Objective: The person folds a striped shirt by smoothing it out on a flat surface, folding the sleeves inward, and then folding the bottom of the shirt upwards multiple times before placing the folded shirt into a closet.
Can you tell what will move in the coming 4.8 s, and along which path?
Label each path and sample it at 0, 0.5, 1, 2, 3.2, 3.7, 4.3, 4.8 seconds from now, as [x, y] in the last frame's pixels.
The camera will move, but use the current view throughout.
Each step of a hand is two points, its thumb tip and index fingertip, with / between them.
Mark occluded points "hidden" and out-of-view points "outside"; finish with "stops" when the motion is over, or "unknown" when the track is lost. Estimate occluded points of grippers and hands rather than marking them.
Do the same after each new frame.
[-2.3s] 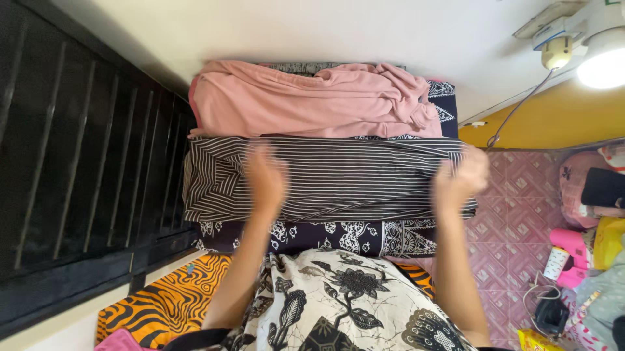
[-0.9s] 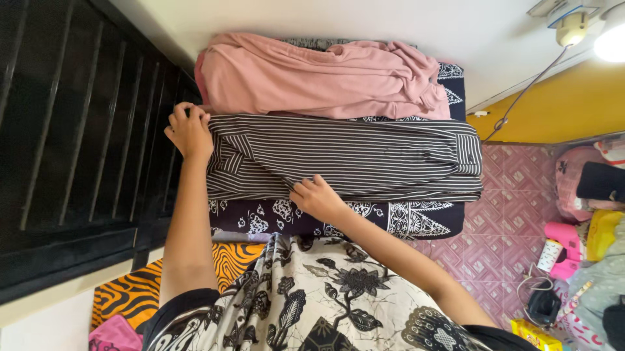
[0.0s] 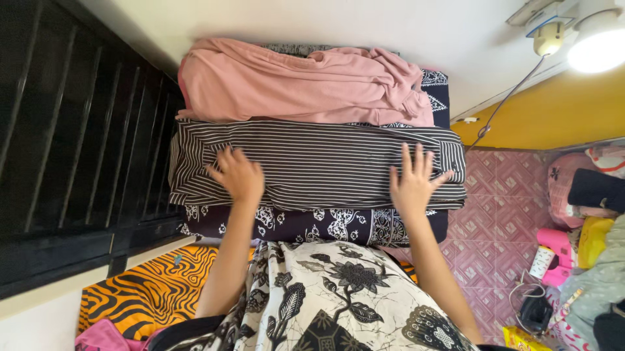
black and white striped shirt: [318, 166] [313, 173] [317, 169] [334, 171] [338, 178] [340, 175] [337, 168] [324, 172]
left hand: [254, 162]/[236, 150] [308, 164]/[292, 139] [275, 148]/[268, 129] [278, 198]/[284, 182] [218, 169]/[211, 155] [274, 188]/[253, 160] [306, 169]/[296, 143] [246, 155]/[234, 132]
right hand: [396, 167]/[405, 146] [372, 165]/[387, 140] [357, 159]/[367, 138] [274, 219]/[292, 205] [306, 231]/[303, 218] [356, 188]/[371, 166] [316, 170]/[317, 147] [411, 158]/[429, 138]

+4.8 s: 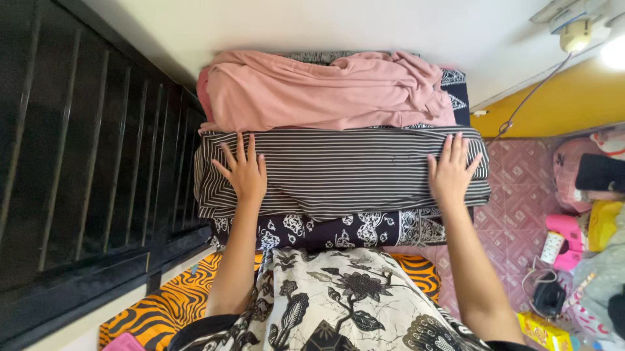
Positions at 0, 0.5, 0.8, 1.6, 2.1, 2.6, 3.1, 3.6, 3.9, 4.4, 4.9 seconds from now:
left hand: [264, 157]/[252, 135] [296, 198]/[304, 185] [300, 193]/[301, 185] [291, 178]/[294, 179] [302, 188]/[298, 179] [304, 187]/[306, 178] [308, 197]/[300, 188] [307, 190]/[309, 188] [305, 194]/[309, 191] [315, 193]/[319, 188] [276, 193]/[252, 167]
right hand: [430, 155]/[449, 134] [322, 226]/[320, 197] [335, 196]/[331, 192] [361, 183]/[356, 179] [347, 191]/[353, 184] [344, 192]/[339, 182] [350, 198]/[347, 194] [330, 201]/[340, 179] [339, 198]/[335, 191] [347, 188]/[344, 182] [400, 191]/[414, 167]

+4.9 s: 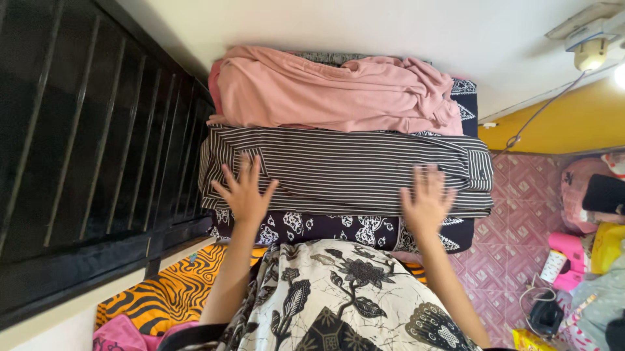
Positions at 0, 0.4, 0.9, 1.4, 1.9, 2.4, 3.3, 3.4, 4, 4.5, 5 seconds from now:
black and white striped shirt: [345, 172] [347, 169] [355, 171] [347, 171] [341, 169] [335, 169] [325, 168] [322, 166] [326, 166] [329, 170] [311, 170]
left hand: [280, 183]/[258, 155] [326, 165]/[326, 142] [252, 143]/[229, 124] [324, 162]/[314, 137] [285, 155]/[268, 132] [308, 176]/[305, 149] [343, 203]/[341, 196] [341, 199]/[341, 186] [341, 198]/[341, 189] [330, 162]/[349, 166] [318, 173]/[318, 167]
right hand: [403, 188]/[419, 165] [342, 176]/[345, 152] [390, 173]/[402, 152] [342, 169]/[344, 144] [416, 153]/[443, 135] [396, 175]/[405, 152] [362, 209]/[378, 170] [390, 211]/[400, 169] [470, 197]/[464, 173] [398, 162]/[417, 151] [348, 202]/[334, 185]

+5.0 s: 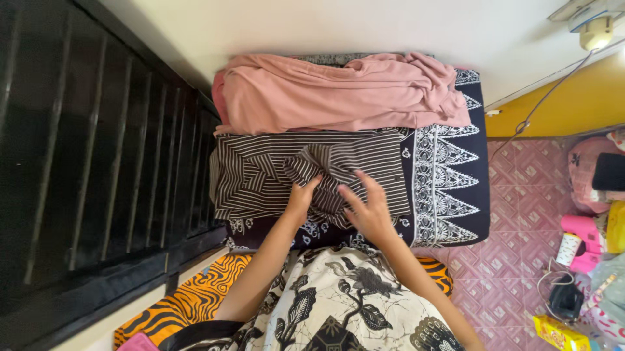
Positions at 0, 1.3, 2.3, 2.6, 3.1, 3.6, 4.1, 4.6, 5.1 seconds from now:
black and white striped shirt: [312, 175] [312, 174] [351, 181] [348, 182] [350, 182] [356, 183] stops
left hand: [320, 178]/[319, 172] [249, 158]/[234, 138] [285, 172]/[272, 155] [331, 195]/[311, 173] [273, 194]/[270, 188] [306, 201]/[298, 197] [310, 206]/[305, 202] [311, 210]/[304, 205] [302, 202]/[300, 199]
right hand: [352, 205]/[336, 189] [389, 198]/[397, 174] [378, 219]/[366, 199] [356, 219]/[350, 200] [337, 196]/[338, 191] [313, 186]/[309, 183] [310, 171]/[313, 162] [322, 168]/[322, 167] [332, 175]/[324, 174]

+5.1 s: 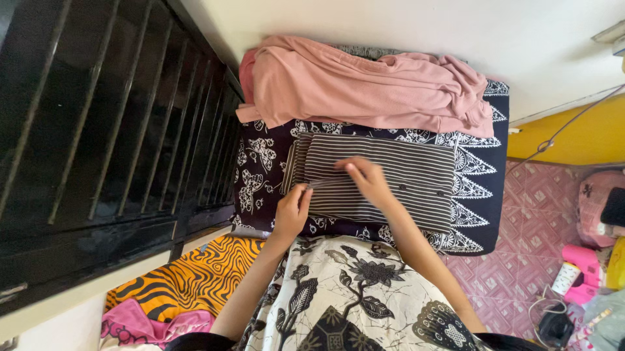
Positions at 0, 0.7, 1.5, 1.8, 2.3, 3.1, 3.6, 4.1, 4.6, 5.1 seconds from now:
black and white striped shirt: [371, 181] [372, 176] [376, 166] [365, 171] [358, 172] [374, 178] stops
left hand: [311, 192]/[309, 188] [295, 164]/[290, 170] [293, 126]/[283, 140] [283, 152]/[280, 158] [372, 179]/[379, 164] [305, 164]/[302, 140] [371, 172]/[376, 149] [313, 160]/[310, 138] [362, 183]/[367, 159] [301, 172]/[297, 150]
right hand: [344, 167]/[335, 166] [432, 167]/[436, 158] [435, 150]/[448, 137] [400, 184]/[415, 160] [384, 179]/[396, 155] [401, 178]/[409, 153] [382, 172]/[386, 150] [435, 170]/[443, 149] [367, 181]/[370, 157] [424, 185]/[431, 165]

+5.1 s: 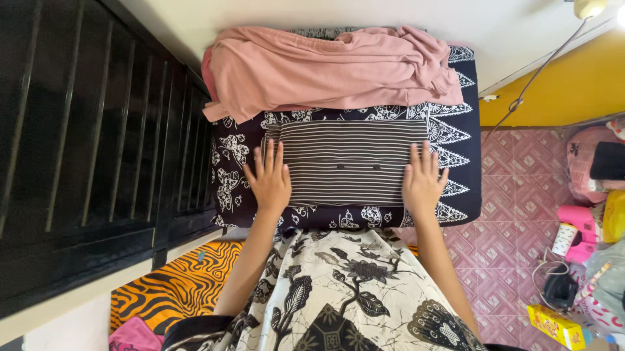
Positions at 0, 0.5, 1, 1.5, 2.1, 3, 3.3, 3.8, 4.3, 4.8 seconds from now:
left hand: [285, 167]/[278, 144] [351, 155]/[350, 131] [282, 141]/[277, 119] [344, 159]/[343, 138] [288, 162]/[282, 139] [317, 153]/[306, 130] [282, 153]/[277, 130] [352, 170]/[351, 147] [296, 167]/[285, 145] [331, 153]/[332, 134]
right hand: [409, 165]/[414, 144] [355, 152]/[356, 129] [410, 146]/[416, 126] [347, 162]/[345, 138] [405, 161]/[413, 139] [371, 153]/[375, 130] [410, 150]/[418, 130] [353, 169]/[357, 146] [391, 165]/[400, 143] [376, 149]/[383, 124]

